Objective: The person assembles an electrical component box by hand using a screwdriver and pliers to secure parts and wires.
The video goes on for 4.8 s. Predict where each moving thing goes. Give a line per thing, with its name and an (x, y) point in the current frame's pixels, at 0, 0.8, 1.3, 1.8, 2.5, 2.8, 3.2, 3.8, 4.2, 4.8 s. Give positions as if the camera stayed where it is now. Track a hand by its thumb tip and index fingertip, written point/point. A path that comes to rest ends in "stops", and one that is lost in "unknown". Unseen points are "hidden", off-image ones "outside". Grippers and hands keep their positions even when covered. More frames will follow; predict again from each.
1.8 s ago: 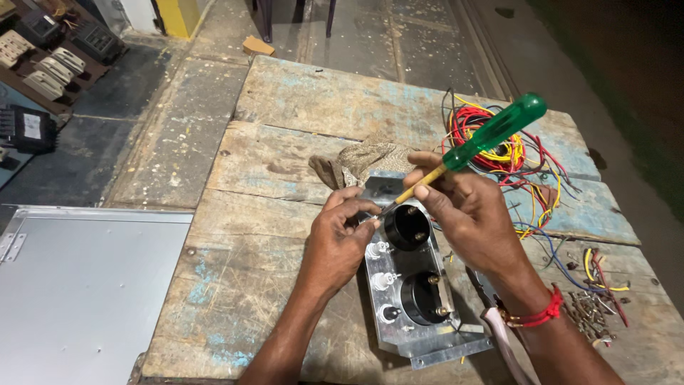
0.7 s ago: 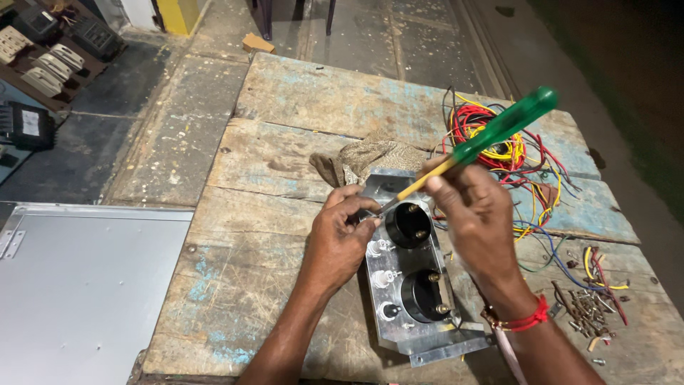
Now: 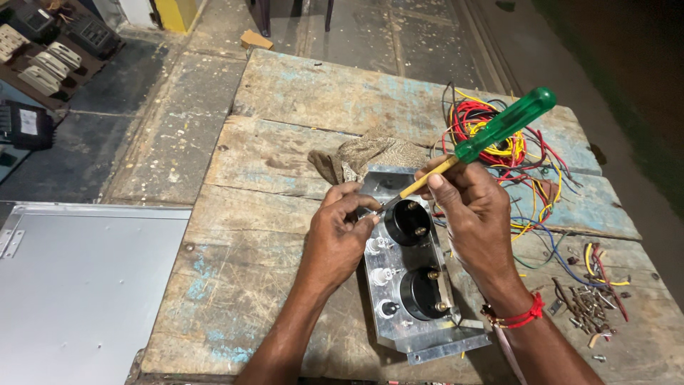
green-handled screwdriver with yellow shaft: (461, 155) (455, 158) (464, 162) (468, 162) (457, 169) (455, 171) (453, 168) (476, 190) (490, 268) (507, 282)
metal panel with two round black meters: (410, 266) (410, 267) (411, 267) (412, 268) (412, 269) (412, 270) (415, 270) (413, 270) (397, 277) (399, 282)
left hand: (376, 223)/(378, 210) (376, 224)/(378, 209) (377, 224)/(379, 211) (379, 223)/(380, 210) (376, 227)/(379, 213) (374, 228)/(378, 217) (377, 227)/(378, 216) (373, 235)/(370, 213) (352, 268)/(334, 253) (366, 276)/(359, 256)
right hand: (435, 178)/(428, 166) (418, 184)/(416, 177) (416, 188)/(414, 177) (416, 191)/(415, 182) (409, 199)/(411, 196) (408, 201)/(409, 200) (407, 203)/(406, 205) (439, 210)/(434, 208) (465, 277)/(448, 257) (545, 308)/(499, 251)

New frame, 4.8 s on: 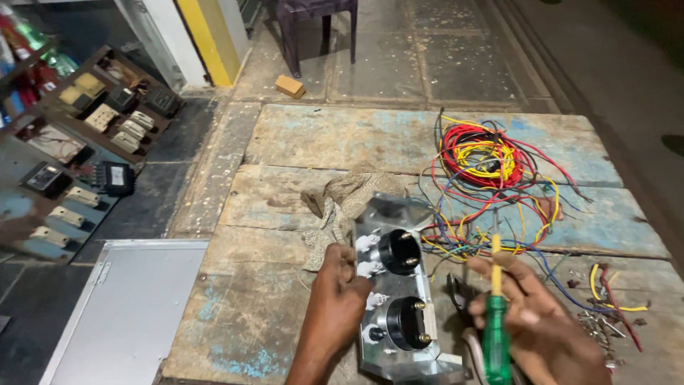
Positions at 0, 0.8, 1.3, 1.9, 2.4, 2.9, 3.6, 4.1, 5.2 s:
green-handled screwdriver with yellow shaft: (496, 294) (432, 310) (374, 305) (377, 319) (380, 325) (387, 323) (389, 325) (391, 329) (390, 335)
metal panel with two round black meters: (395, 289) (297, 252) (302, 251) (302, 253) (307, 255) (309, 257) stops
left hand: (363, 282)/(359, 263) (279, 217)/(293, 193) (282, 248)/(284, 202) (295, 262)/(291, 209) (302, 267)/(293, 215) (300, 265)/(295, 218) (300, 268)/(296, 223) stops
right hand: (530, 323)/(493, 262) (443, 328)/(432, 300) (380, 326)/(378, 288) (384, 343)/(383, 306) (387, 345)/(384, 306) (403, 337)/(393, 309) (402, 335)/(392, 310) (403, 338)/(393, 315) (400, 343)/(385, 330)

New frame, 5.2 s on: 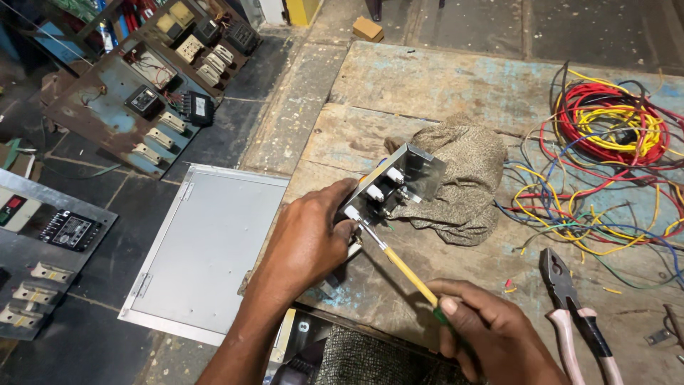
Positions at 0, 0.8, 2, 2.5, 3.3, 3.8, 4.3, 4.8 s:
right hand: (442, 307)/(427, 293) (437, 318)/(436, 282) (444, 316)/(440, 288) (439, 314)/(457, 279) (441, 311)/(456, 280) (440, 317)/(458, 290) (453, 308)/(456, 289) (444, 311)/(459, 277)

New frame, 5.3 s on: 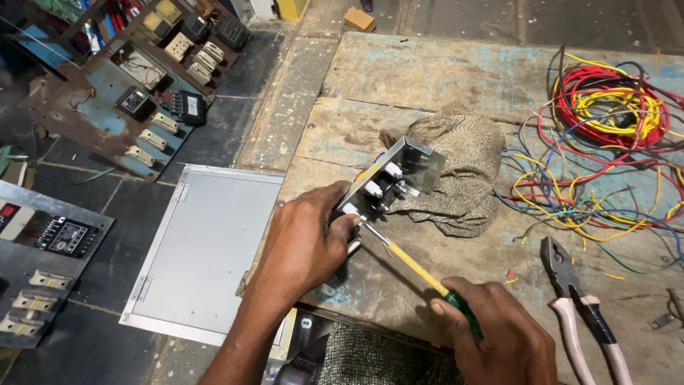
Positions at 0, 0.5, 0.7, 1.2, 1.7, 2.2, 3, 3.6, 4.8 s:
green-handled screwdriver with yellow shaft: (441, 290) (461, 270) (456, 264) (452, 265) (452, 267) (450, 269) (454, 267) (459, 262) (451, 271)
metal panel with two round black meters: (361, 212) (361, 211) (368, 208) (373, 205) stops
left hand: (349, 218)/(341, 185) (355, 217)/(343, 188) (371, 209)/(355, 158) (374, 199)/(361, 171) (376, 199)/(364, 172) (372, 198)/(365, 171) (376, 199)/(364, 176) stops
right hand: (440, 309)/(450, 282) (466, 288)/(475, 265) (460, 279)/(469, 258) (455, 280)/(464, 259) (454, 280)/(461, 260) (451, 286)/(460, 262) (452, 285)/(464, 259) (463, 279)/(469, 254) (453, 289)/(458, 260)

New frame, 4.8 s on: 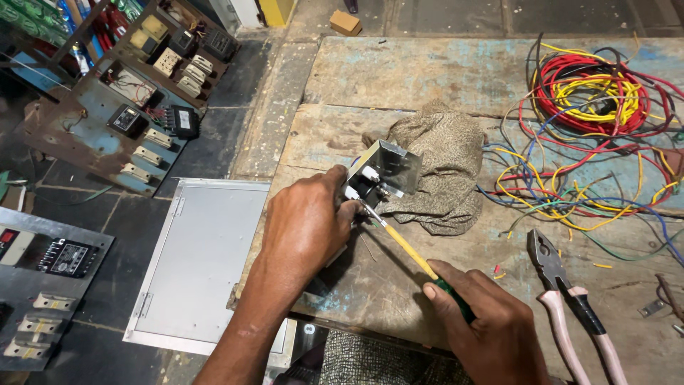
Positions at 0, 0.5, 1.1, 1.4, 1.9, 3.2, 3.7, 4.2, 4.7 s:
right hand: (434, 290)/(437, 260) (437, 287)/(439, 257) (441, 288)/(441, 257) (441, 286)/(440, 258) (448, 288)/(434, 262) (434, 290)/(437, 257) (444, 291)/(431, 267) (450, 291)/(439, 261) (437, 291)/(459, 256)

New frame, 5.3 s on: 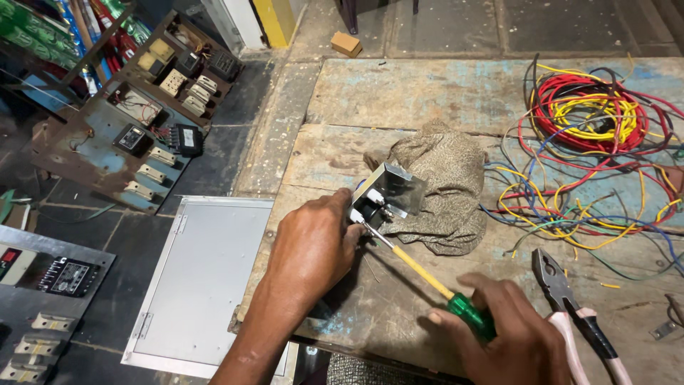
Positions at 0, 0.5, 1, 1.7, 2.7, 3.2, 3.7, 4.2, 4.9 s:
green-handled screwdriver with yellow shaft: (447, 293) (443, 295) (445, 294) (442, 295) (448, 290) (451, 274) (448, 273) stops
left hand: (355, 232)/(342, 193) (358, 231)/(344, 198) (358, 230)/(343, 198) (358, 231)/(344, 199) (364, 236)/(343, 202) (377, 218)/(352, 181) (375, 207)/(357, 177) stops
right hand: (442, 312)/(463, 280) (446, 312)/(459, 285) (451, 309)/(462, 286) (447, 312)/(457, 291) (443, 304)/(463, 284) (446, 288)/(464, 270) stops

